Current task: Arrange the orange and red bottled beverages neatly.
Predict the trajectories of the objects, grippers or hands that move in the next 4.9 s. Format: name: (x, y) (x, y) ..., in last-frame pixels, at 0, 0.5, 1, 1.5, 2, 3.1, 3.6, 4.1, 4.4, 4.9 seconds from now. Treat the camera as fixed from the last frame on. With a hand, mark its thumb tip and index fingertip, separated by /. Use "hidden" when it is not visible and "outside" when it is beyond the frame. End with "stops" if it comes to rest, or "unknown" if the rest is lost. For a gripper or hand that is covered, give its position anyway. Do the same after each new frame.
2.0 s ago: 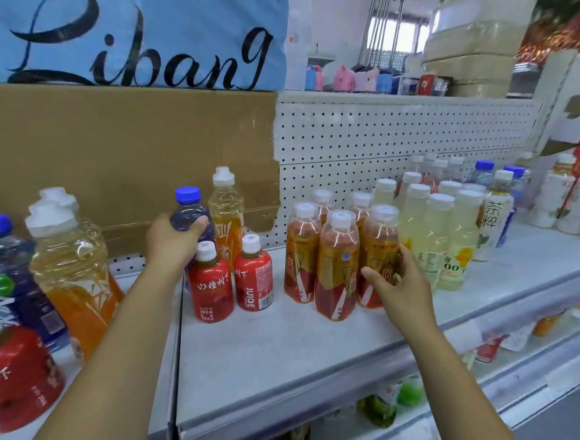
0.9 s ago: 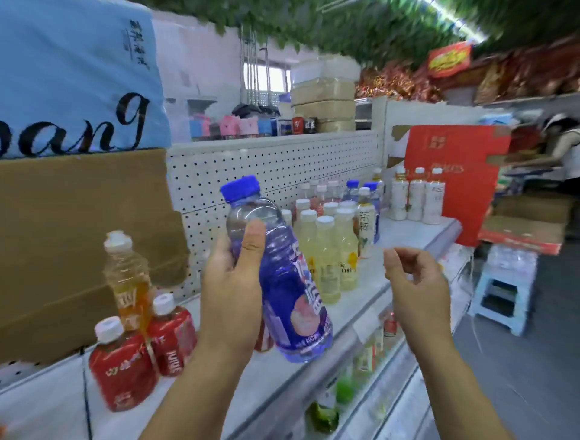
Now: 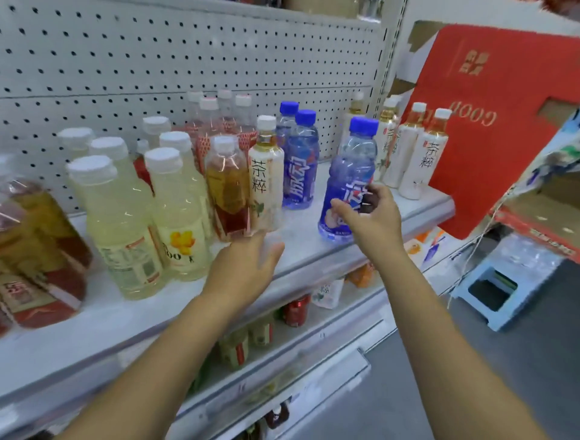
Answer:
blue peach drink bottle: (347, 181) (333, 171) stops
white-label tea bottle: (266, 177) (266, 177) (267, 177) (342, 197) (399, 164) (388, 166) stops
gold and red energy drink bottle: (228, 189) (228, 189) (228, 189) (228, 189) (270, 175) (288, 253) (124, 368) (193, 266) (179, 258) outside
small red juice bottle: hidden hidden hidden (268, 183) (268, 183) (268, 183) (268, 183) (264, 194) (258, 201) (140, 314)
left hand: (283, 242)/(272, 233) (281, 249)/(271, 247) (257, 240)/(252, 245) (266, 204)/(207, 187) (287, 190)/(251, 176) (296, 259)/(264, 257) (89, 395)/(110, 354) (175, 268)/(189, 253) (161, 262)/(164, 250) outside
right hand: (333, 204)/(357, 189) (322, 192)/(344, 181) (258, 197)/(276, 178) (325, 213)/(344, 205) (387, 176)/(401, 169) (318, 236)/(306, 231) (236, 247)/(234, 240) (251, 174)/(256, 154) (248, 176)/(246, 160) (85, 278)/(63, 254)

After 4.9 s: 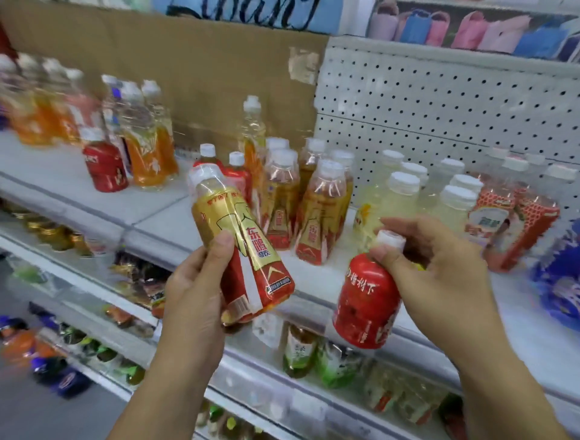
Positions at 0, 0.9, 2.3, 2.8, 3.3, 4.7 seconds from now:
gold and red energy drink bottle: (240, 245) (56, 152) (182, 175) (242, 186) (238, 195) (238, 195)
small red juice bottle: (370, 295) (195, 199) hidden (202, 195) stops
left hand: (231, 238)/(242, 240) (48, 148)/(52, 148) (164, 183)/(178, 160) (233, 200)/(236, 166) (322, 102)/(327, 111) (380, 115)/(392, 103)
right hand: (370, 248)/(377, 226) (173, 149)/(177, 141) (190, 168)/(201, 176) (280, 150)/(279, 148) (355, 109)/(362, 110) (408, 138)/(407, 136)

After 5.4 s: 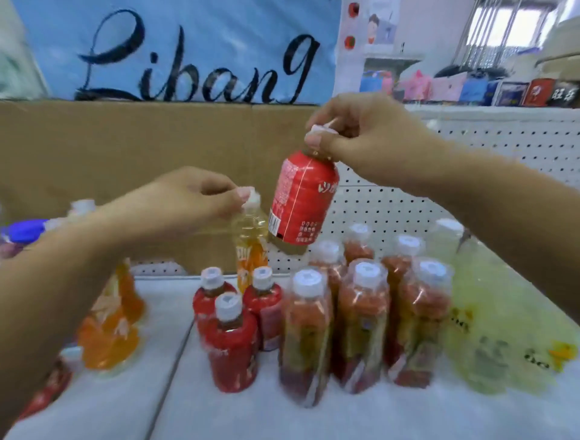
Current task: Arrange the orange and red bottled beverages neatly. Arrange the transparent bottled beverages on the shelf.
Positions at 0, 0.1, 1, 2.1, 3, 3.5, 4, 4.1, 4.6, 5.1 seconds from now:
small red juice bottle: (303, 193) (257, 211) (179, 342) stops
orange sports drink bottle: (251, 245) (251, 245) (251, 245) (178, 262) (92, 276) stops
left hand: (253, 185)/(252, 206) (201, 220)/(200, 237) (18, 345)/outside (62, 244)/(68, 213) (73, 248)/(81, 213) (16, 267)/(32, 228) outside outside outside outside
right hand: (307, 135)/(308, 132) (259, 157)/(263, 152) (167, 307)/(166, 290) (165, 210)/(173, 190) (121, 241)/(166, 222) (37, 265)/(85, 229) outside outside outside outside

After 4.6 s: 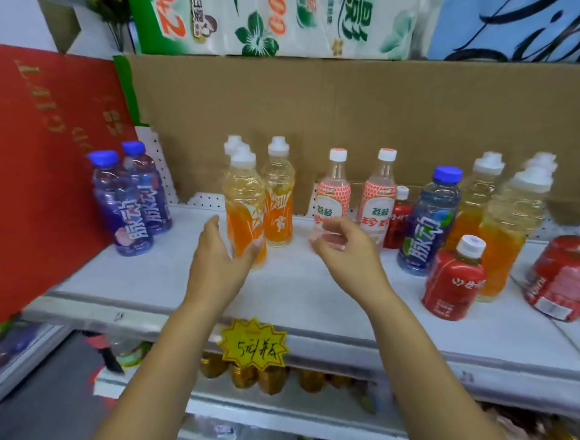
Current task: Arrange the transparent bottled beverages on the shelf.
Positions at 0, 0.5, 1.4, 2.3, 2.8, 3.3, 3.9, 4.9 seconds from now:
orange sports drink bottle: (539, 168) (539, 168) (539, 168) (539, 168) (539, 168) (539, 168) (539, 168) outside
orange sports drink bottle: (503, 236) (503, 236) (514, 228) (322, 184) (266, 215) (280, 210) (287, 206) (287, 206)
orange sports drink bottle: (473, 204) (473, 204) (480, 203) (256, 136) (154, 205) (177, 195) (246, 176) (246, 176)
left hand: (260, 239)/(218, 215) (304, 226)/(279, 206) (502, 172)/(492, 154) (289, 50)/(277, 29) (190, 145)/(178, 124) (202, 152)/(193, 133) (400, 174)/(393, 158) outside/(552, 120)
right hand: (313, 235)/(321, 219) (360, 201)/(367, 189) (522, 182)/(535, 173) (320, 107)/(322, 89) (252, 169)/(254, 149) (267, 173)/(283, 153) (479, 158)/(503, 141) outside/(573, 77)

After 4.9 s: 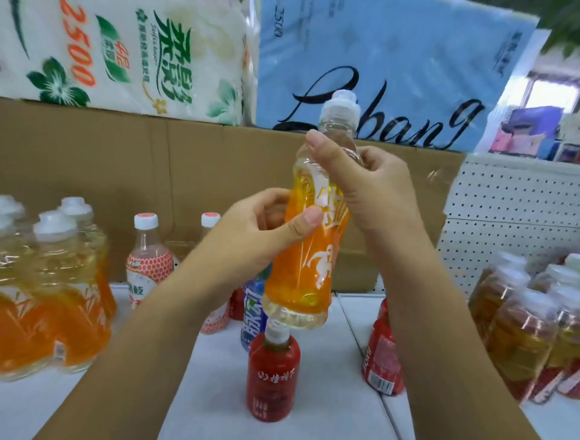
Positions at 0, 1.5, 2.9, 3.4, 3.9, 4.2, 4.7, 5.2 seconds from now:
orange sports drink bottle: (313, 218) outside stops
pink lychee soda bottle: (149, 263) (149, 263) outside hidden outside outside outside outside
pink lychee soda bottle: (213, 281) (213, 281) hidden hidden outside outside outside outside
left hand: (317, 213)/(312, 197) (135, 256)/(107, 224) outside unknown
right hand: (313, 140)/(322, 159) (207, 246)/(233, 228) unknown

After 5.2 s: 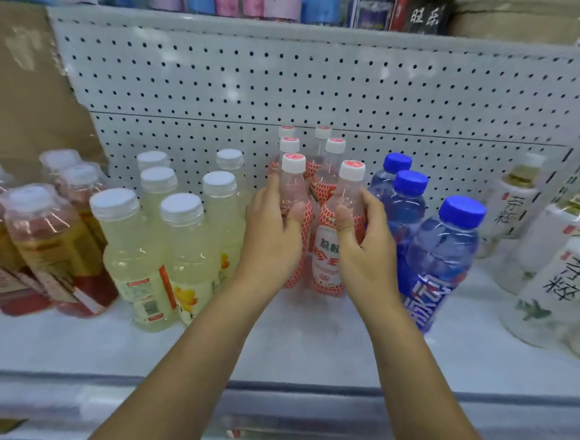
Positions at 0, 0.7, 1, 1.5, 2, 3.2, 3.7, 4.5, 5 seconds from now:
pink lychee soda bottle: (293, 222) (174, 258) hidden hidden hidden hidden hidden hidden hidden
pink lychee soda bottle: (337, 231) (216, 274) hidden hidden hidden hidden hidden hidden hidden
left hand: (300, 204)/(287, 178) outside outside outside outside outside outside outside outside
right hand: (339, 205)/(350, 187) (72, 349)/(109, 290) outside outside outside outside outside outside outside

